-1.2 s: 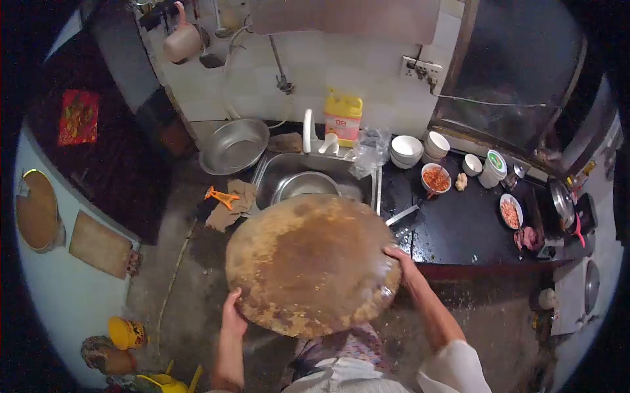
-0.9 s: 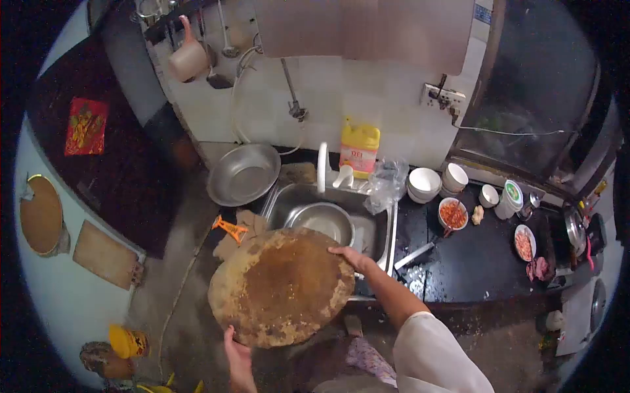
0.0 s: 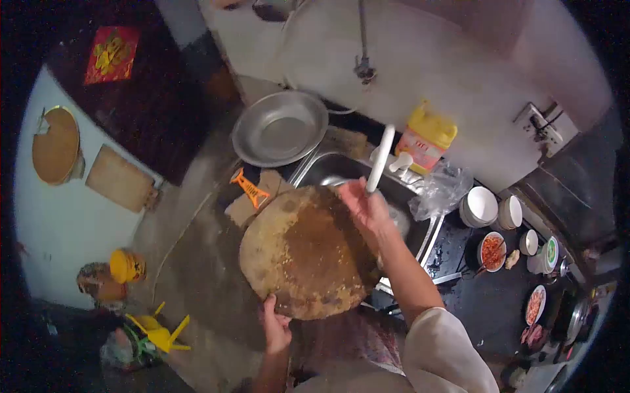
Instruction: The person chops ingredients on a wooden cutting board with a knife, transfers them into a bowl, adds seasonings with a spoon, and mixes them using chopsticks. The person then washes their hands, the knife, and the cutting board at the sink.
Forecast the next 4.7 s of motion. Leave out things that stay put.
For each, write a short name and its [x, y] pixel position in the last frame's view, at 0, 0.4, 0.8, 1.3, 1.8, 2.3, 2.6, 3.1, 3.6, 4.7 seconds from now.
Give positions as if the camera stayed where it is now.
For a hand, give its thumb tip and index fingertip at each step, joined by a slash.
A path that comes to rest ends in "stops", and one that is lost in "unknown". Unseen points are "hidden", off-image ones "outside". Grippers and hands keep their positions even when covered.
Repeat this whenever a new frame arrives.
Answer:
round wooden cutting board: [310, 253] [318, 245] [316, 253] [321, 249] [327, 248] [324, 251] [327, 250] [328, 250] [323, 250] [329, 251]
left hand: [271, 300]/[273, 301] [278, 296]/[275, 297] [281, 297]/[279, 298] [284, 292]/[277, 294] [283, 294]/[282, 297] [283, 295]/[279, 300] [283, 293]/[279, 297] [282, 296]/[279, 296] [284, 294]/[281, 296] [283, 292]/[281, 290]
right hand: [359, 181]/[351, 184] [292, 291]/[281, 271] [358, 192]/[350, 191] [360, 203]/[358, 203] [283, 285]/[283, 267] [367, 200]/[361, 197] [294, 277]/[286, 264] [311, 250]/[309, 233] [372, 200]/[380, 199] [302, 274]/[293, 260]

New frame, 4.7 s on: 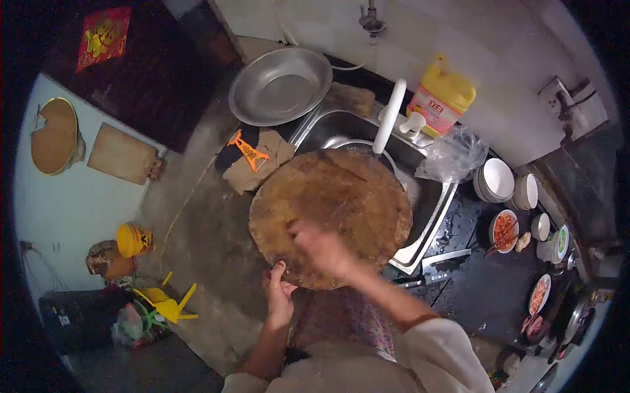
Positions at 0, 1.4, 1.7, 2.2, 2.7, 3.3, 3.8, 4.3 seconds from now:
right hand: [299, 245]/[290, 229] [295, 237]/[293, 209] [326, 204]/[327, 180] [387, 174]/[392, 171] [364, 166]/[370, 158] [383, 178]/[390, 168] [381, 161]/[381, 142] [394, 177]/[402, 160]

